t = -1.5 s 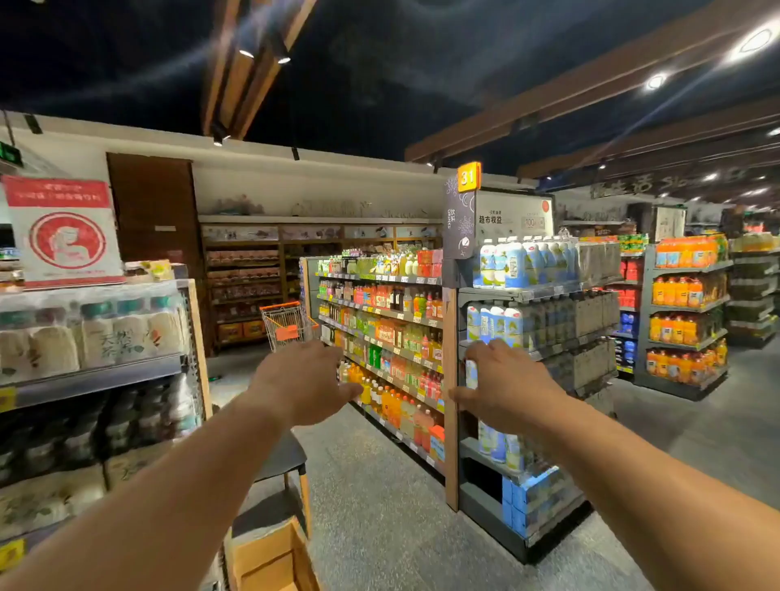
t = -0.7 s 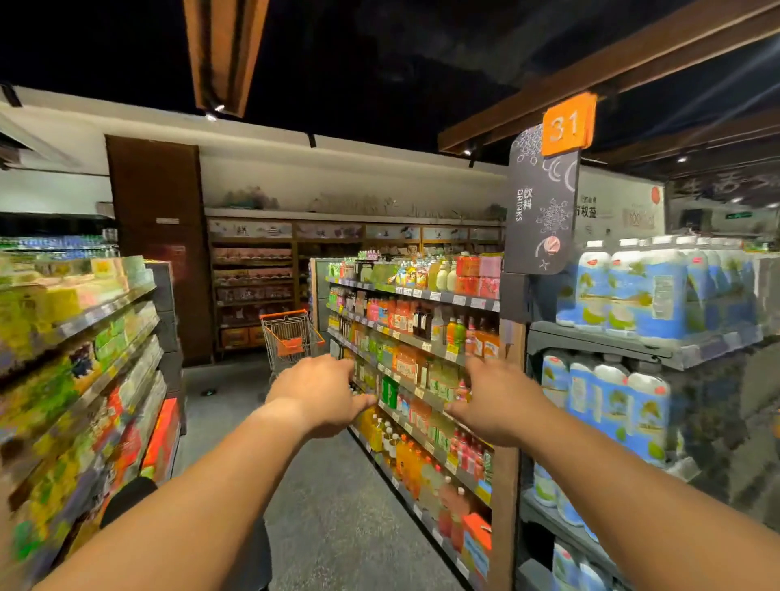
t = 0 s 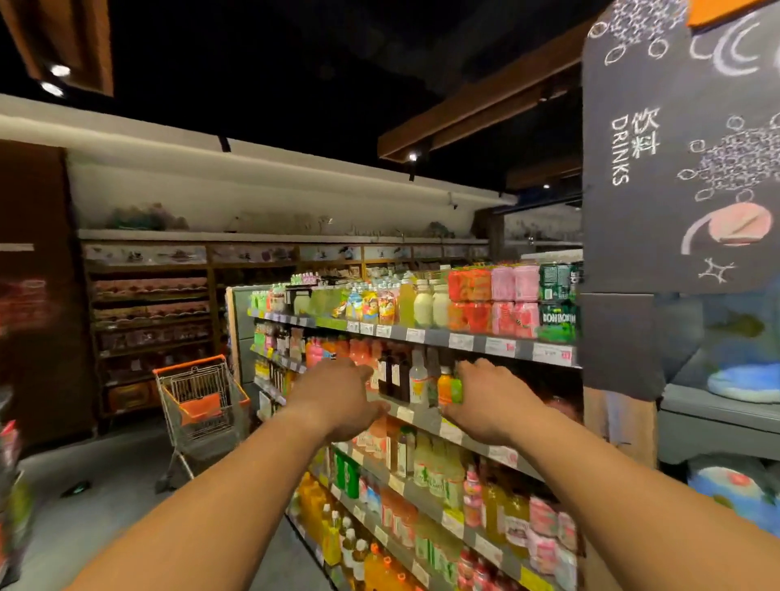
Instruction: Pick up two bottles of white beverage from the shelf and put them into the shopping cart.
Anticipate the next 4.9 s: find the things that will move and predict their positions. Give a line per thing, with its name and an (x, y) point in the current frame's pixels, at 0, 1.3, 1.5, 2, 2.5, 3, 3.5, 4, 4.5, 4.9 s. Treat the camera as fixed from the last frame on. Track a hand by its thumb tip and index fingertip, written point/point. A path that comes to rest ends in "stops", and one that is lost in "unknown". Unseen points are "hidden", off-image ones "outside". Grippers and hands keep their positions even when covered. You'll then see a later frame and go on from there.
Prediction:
white drink bottle: (423, 306) (421, 303) (422, 303) (420, 303) (416, 304) (382, 293) (296, 305) (206, 325) (190, 327) (189, 339)
white drink bottle: (441, 307) (421, 299) (425, 299) (426, 301) (420, 303) (394, 292) (313, 307) (226, 327) (209, 332) (202, 339)
left hand: (390, 400)/(372, 366) (420, 308)/(418, 296) (423, 308)/(419, 296) (424, 307)/(418, 300) (423, 310)/(416, 298) (392, 292)/(391, 286) (312, 307)/(309, 302) (221, 331)/(215, 325) (200, 334)/(193, 329) (197, 343)/(191, 340)
right hand: (436, 406)/(457, 372) (418, 308)/(436, 300) (422, 307)/(443, 297) (428, 305)/(445, 294) (422, 307)/(440, 295) (396, 288)/(416, 287) (314, 304)/(327, 303) (220, 328)/(229, 324) (202, 334)/(209, 330) (196, 339)/(203, 336)

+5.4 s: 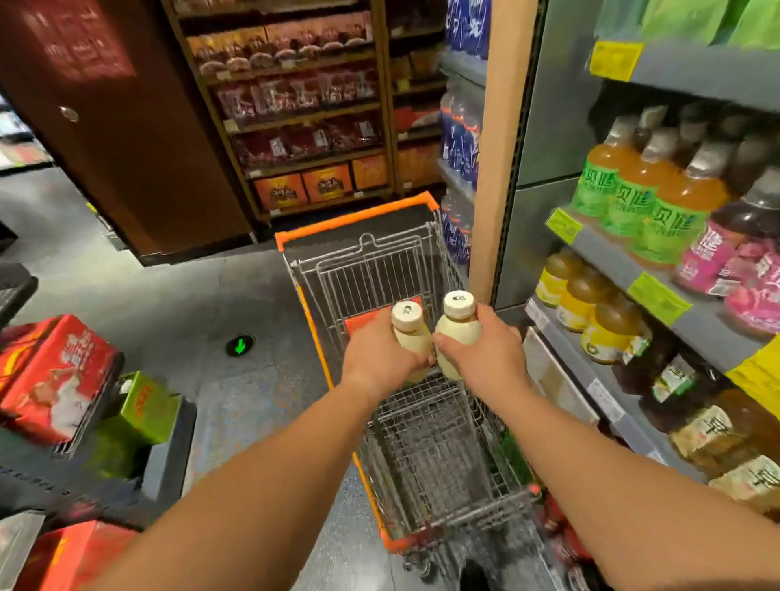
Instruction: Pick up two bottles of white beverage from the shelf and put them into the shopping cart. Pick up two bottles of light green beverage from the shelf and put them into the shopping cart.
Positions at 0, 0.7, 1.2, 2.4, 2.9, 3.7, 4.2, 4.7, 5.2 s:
white drink bottle: (413, 342) (420, 360) (422, 358) (422, 364) stops
white drink bottle: (457, 335) (442, 352) (440, 350) (442, 358) stops
left hand: (435, 353)/(410, 324) (429, 369)/(411, 356) (430, 359)/(417, 355) (421, 180)/(413, 131) unknown
right hand: (435, 337)/(461, 314) (431, 355)/(445, 348) (433, 353)/(445, 346) (448, 156)/(518, 160) unknown

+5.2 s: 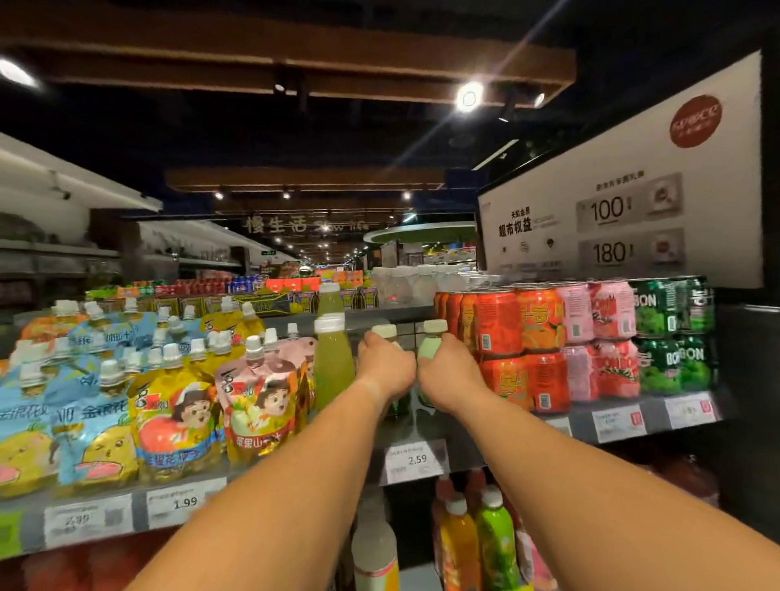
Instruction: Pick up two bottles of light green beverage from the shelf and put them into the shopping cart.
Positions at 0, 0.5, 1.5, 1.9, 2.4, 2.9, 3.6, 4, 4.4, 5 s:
pale cream-green drink bottle: (386, 359) (385, 369) (380, 228) (171, 269) hidden hidden hidden hidden hidden hidden
light green drink bottle: (431, 357) (423, 363) (424, 236) (259, 279) hidden hidden hidden hidden hidden hidden
left hand: (410, 355)/(374, 339) (409, 357)/(372, 351) (402, 232)/(364, 203) (230, 263)/(161, 227) unknown
right hand: (424, 358)/(434, 351) (426, 350)/(448, 326) (409, 230)/(435, 205) (211, 255)/(268, 238) unknown

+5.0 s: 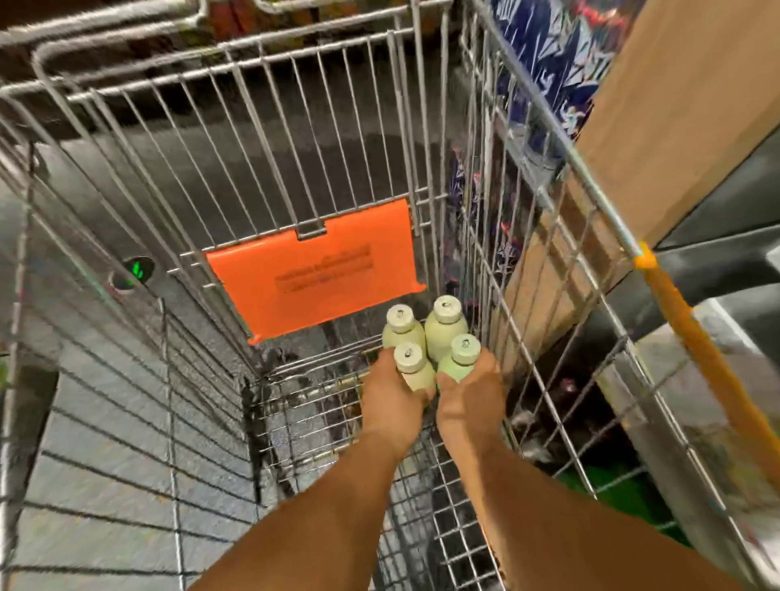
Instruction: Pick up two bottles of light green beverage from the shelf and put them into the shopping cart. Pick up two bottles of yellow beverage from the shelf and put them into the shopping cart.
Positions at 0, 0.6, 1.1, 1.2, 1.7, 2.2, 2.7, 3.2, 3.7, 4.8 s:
left hand: (434, 386)/(414, 357) (422, 374)/(394, 325) unknown
right hand: (439, 379)/(462, 357) (448, 366)/(469, 352) unknown

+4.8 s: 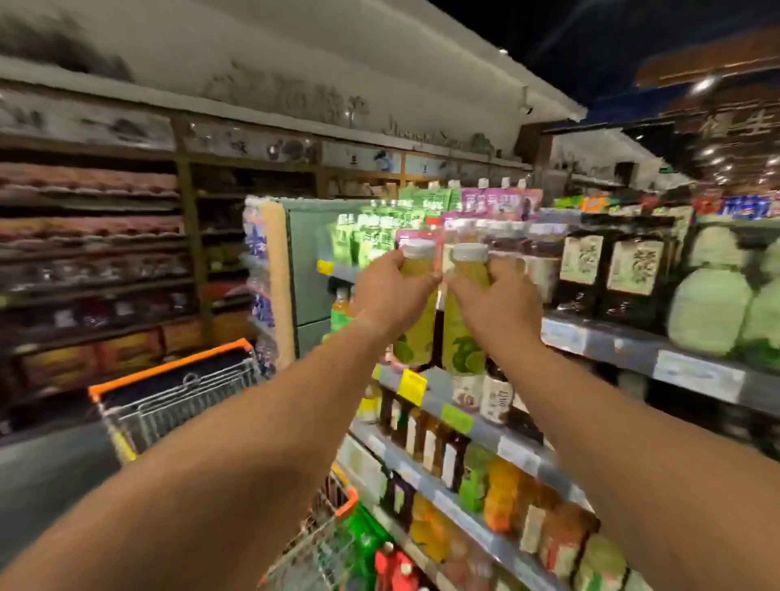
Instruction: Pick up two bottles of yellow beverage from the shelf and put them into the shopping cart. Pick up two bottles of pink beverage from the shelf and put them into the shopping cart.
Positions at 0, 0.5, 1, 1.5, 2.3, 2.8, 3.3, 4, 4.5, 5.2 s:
yellow drink bottle with white cap: (414, 305) (196, 419) (205, 463) (200, 519) (193, 521) stops
yellow drink bottle with white cap: (466, 310) (239, 420) (231, 454) (220, 504) (207, 510) stops
left hand: (441, 269)/(419, 281) (211, 395)/(200, 389) (215, 447)/(206, 447) (203, 502)/(200, 503) (191, 475)/(183, 477) (204, 402)/(194, 389) (353, 323)/(352, 303) outside outside outside
right hand: (447, 265)/(465, 278) (212, 395)/(230, 392) (218, 441)/(228, 435) (211, 490)/(218, 483) (197, 471)/(208, 464) (219, 387)/(235, 383) (377, 311)/(404, 303) outside outside outside

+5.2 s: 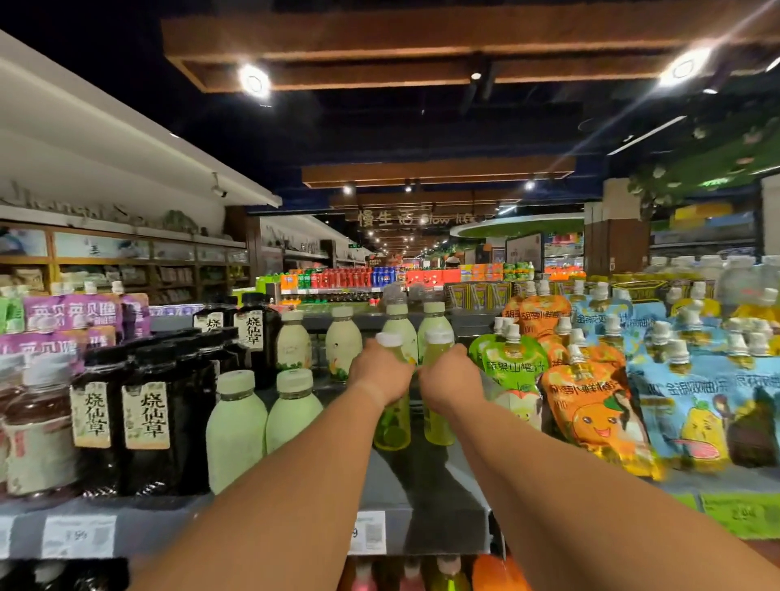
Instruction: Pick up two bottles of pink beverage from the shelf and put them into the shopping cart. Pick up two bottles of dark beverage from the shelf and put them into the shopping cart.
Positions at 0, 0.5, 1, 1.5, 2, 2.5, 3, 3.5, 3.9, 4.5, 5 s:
yellow drink bottle with white cap: (391, 394) (381, 330) outside hidden hidden hidden hidden hidden hidden hidden hidden
yellow drink bottle with white cap: (440, 389) (432, 330) outside hidden hidden hidden hidden outside hidden hidden hidden
left hand: (410, 364)/(393, 356) (409, 313)/(383, 308) outside unknown
right hand: (422, 365)/(449, 359) (411, 313)/(436, 301) outside/(51, 346) unknown

